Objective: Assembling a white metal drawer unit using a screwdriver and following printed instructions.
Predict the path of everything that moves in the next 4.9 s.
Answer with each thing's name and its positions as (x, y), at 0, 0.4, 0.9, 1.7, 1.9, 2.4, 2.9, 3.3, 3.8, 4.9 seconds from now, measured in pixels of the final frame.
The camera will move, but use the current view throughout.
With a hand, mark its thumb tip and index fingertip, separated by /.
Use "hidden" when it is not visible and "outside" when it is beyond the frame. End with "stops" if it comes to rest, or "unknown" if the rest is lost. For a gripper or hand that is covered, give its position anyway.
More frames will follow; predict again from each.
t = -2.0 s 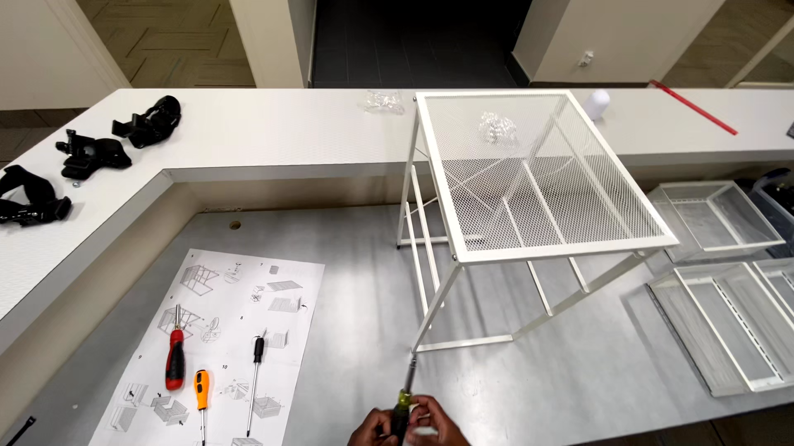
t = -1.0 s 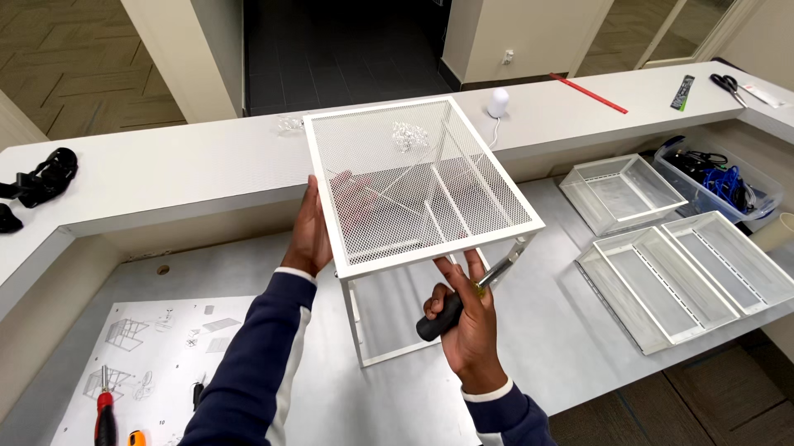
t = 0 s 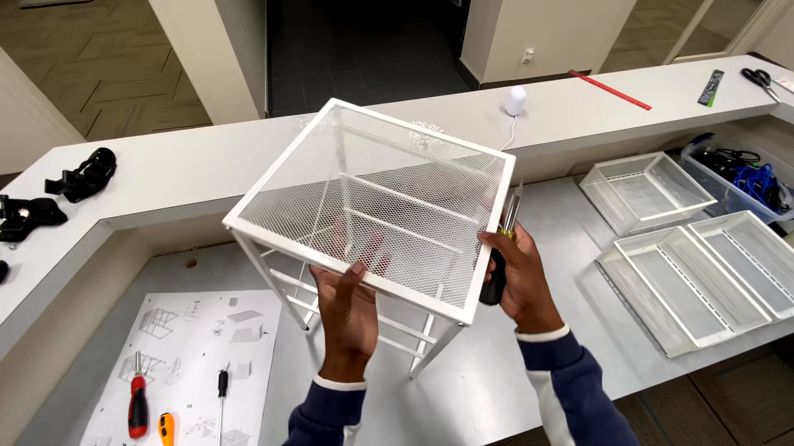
white metal drawer frame with mesh top: (378, 223) (368, 230) (394, 234) (398, 226) (387, 233) (387, 233) (387, 233) (387, 233) (387, 241) (380, 240)
black and yellow-green screwdriver: (502, 244) (497, 220) (509, 195) (520, 227) (546, 306) (501, 414) (522, 392) (550, 346) (552, 333) (544, 334)
left hand: (366, 262)/(331, 238) (380, 284)/(323, 278) (423, 277)/(388, 279) (439, 292)/(430, 286) (466, 324)/(465, 321) (525, 351)/(538, 384) (486, 301)/(486, 287) (510, 269)/(518, 260) (513, 252)/(533, 257) (517, 254)/(534, 256)
right hand: (483, 236)/(490, 228) (477, 216)/(473, 199) (492, 197)/(481, 179) (518, 207)/(500, 196) (554, 284)/(530, 275) (506, 396)/(499, 368) (528, 411)/(509, 394) (558, 379)/(547, 345) (560, 363)/(547, 330) (551, 360)/(543, 327)

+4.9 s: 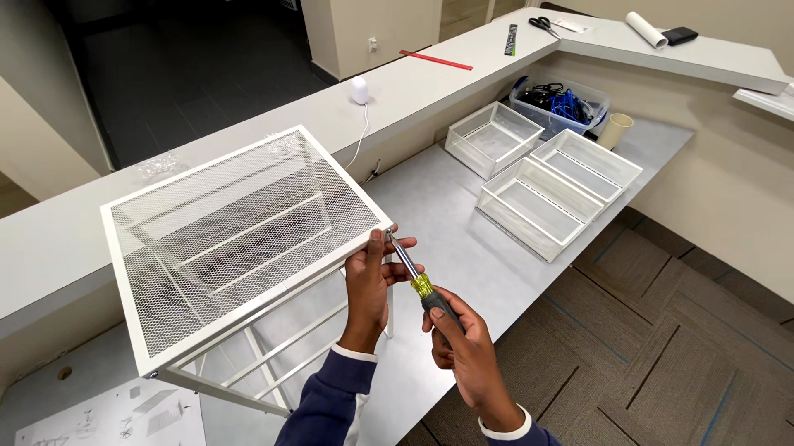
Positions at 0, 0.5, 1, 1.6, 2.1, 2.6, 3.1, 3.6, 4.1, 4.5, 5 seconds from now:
white metal drawer frame with mesh top: (246, 266) (240, 264) (239, 262) (238, 262) (237, 265) (234, 265) (228, 263) (222, 265) stops
left hand: (375, 231)/(395, 227) (373, 231)/(395, 229) (375, 233)/(397, 228) (374, 233)/(399, 228) (375, 233)/(399, 227) (378, 234)/(396, 238) (415, 256)/(393, 226) (406, 253)/(394, 230) (401, 247)/(393, 228) (400, 247)/(394, 236) (396, 243)/(393, 241)
right hand: (433, 309)/(424, 284) (446, 303)/(425, 304) (454, 292)/(412, 285) (419, 312)/(426, 273) (448, 306)/(442, 279) (457, 313)/(448, 288) (444, 320)/(462, 291) (481, 322)/(452, 303) (440, 326)/(462, 319) (464, 315)/(430, 308) (454, 317)/(445, 303)

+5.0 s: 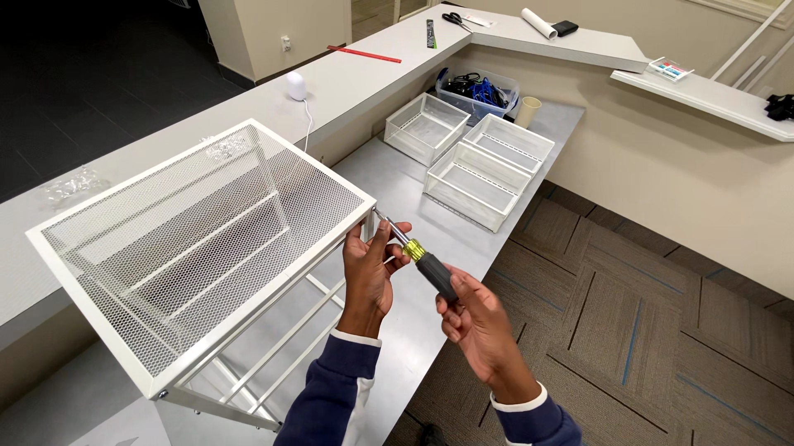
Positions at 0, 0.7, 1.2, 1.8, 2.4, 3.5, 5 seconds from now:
white metal drawer frame with mesh top: (207, 268) (205, 268) (204, 270) (208, 269) (209, 267) (204, 263) (208, 249)
black and yellow-green screwdriver: (417, 254) (418, 251) (418, 247) (418, 251) (419, 245) (414, 244) (411, 234)
small metal screw: (375, 208) (374, 207) (372, 208) (374, 209) (374, 206) (368, 201) (365, 195)
left hand: (386, 220)/(381, 220) (386, 215)/(378, 211) (384, 215)/(373, 200) (383, 216)/(370, 198) (381, 211)/(369, 193) (376, 207)/(367, 189) (364, 193)/(363, 182)
right hand: (453, 278)/(438, 270) (442, 283)/(437, 268) (451, 273)/(451, 264) (459, 262)/(414, 270) (433, 280)/(437, 247) (434, 267)/(430, 241) (435, 257)/(430, 237)

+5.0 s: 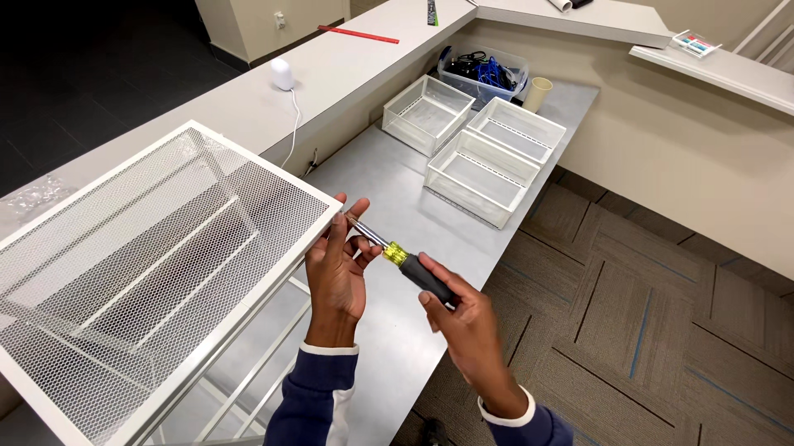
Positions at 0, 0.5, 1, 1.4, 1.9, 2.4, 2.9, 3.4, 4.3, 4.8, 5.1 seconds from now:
black and yellow-green screwdriver: (399, 258) (394, 261) (392, 260) (394, 258) (396, 254) (390, 260) (400, 248) (394, 251) (391, 250) (402, 294) (422, 335)
left hand: (342, 215)/(344, 197) (340, 210)/(340, 198) (339, 211)/(338, 198) (342, 209)/(342, 199) (339, 208)/(341, 199) (342, 209)/(340, 199) (343, 208)/(341, 195) (338, 205)/(336, 194) (338, 210)/(329, 192) (352, 238)/(328, 216) (369, 323)/(369, 314)
right hand: (426, 287)/(421, 259) (435, 273)/(398, 285) (440, 267)/(404, 260) (424, 275)/(411, 254) (448, 259)/(412, 249) (402, 287)/(419, 255) (473, 257)/(401, 265) (427, 284)/(413, 255) (420, 296)/(435, 273) (405, 337)/(401, 291) (403, 368)/(406, 343)

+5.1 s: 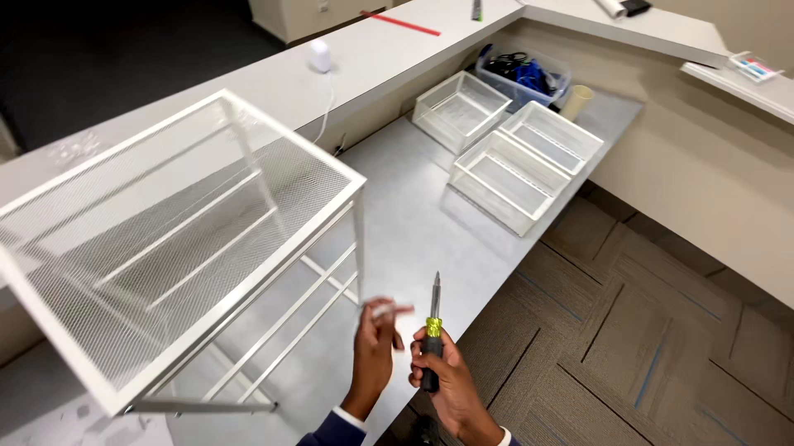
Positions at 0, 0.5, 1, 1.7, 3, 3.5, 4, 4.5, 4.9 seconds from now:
black and yellow-green screwdriver: (433, 332) (394, 402) (368, 416) (297, 445) outside outside outside outside outside
small metal screw: hidden hidden (153, 399) (153, 399) (153, 399) (167, 405) (128, 442) outside (113, 443)
left hand: (381, 312)/(382, 303) outside outside (140, 433)/(133, 392) (152, 426)/(159, 368) (155, 430)/(159, 373) (162, 431)/(153, 376) outside outside/(250, 433)
right hand: (410, 361)/(416, 337) (386, 434)/(382, 413) (366, 444)/(359, 429) outside/(280, 440) outside/(274, 435) outside/(279, 443) outside outside outside/(317, 445)

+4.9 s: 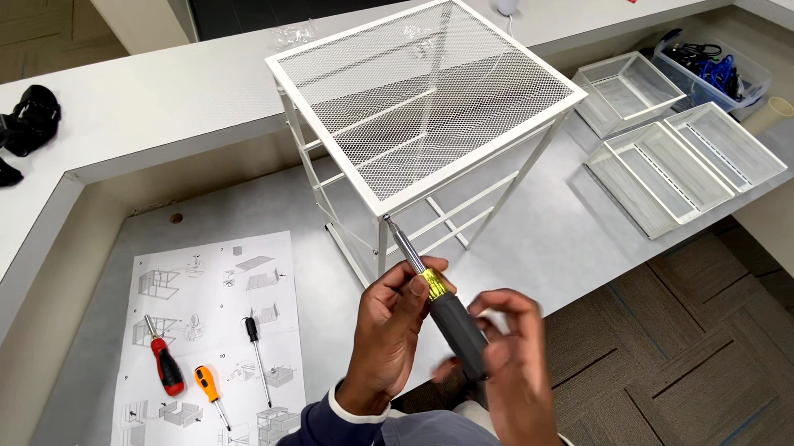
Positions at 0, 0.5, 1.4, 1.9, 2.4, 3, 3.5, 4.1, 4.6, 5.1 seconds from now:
black and yellow-green screwdriver: (438, 291) (434, 296) (422, 287) (412, 287) (415, 291) (433, 307) (457, 311) (482, 297) (500, 292) (512, 285)
small metal screw: (387, 218) (386, 216) (376, 212) (373, 209) (374, 211) (376, 212) (381, 209) (367, 205) hidden hidden
left hand: (422, 280)/(444, 269) (423, 275)/(441, 249) (426, 279)/(443, 251) (412, 271)/(433, 250) (420, 281)/(430, 248) (419, 274)/(430, 241) (375, 216)/(384, 206) (371, 204)/(367, 213) (349, 199)/(352, 213) (330, 203)/(347, 222)
right hand: (460, 355)/(496, 299) (443, 355)/(473, 326) (453, 342)/(478, 350) (428, 350)/(435, 336) (427, 348)/(451, 349) (442, 345)/(417, 323) (460, 350)/(437, 339) (496, 329)/(467, 325) (519, 324)/(490, 327) (531, 314)/(502, 319)

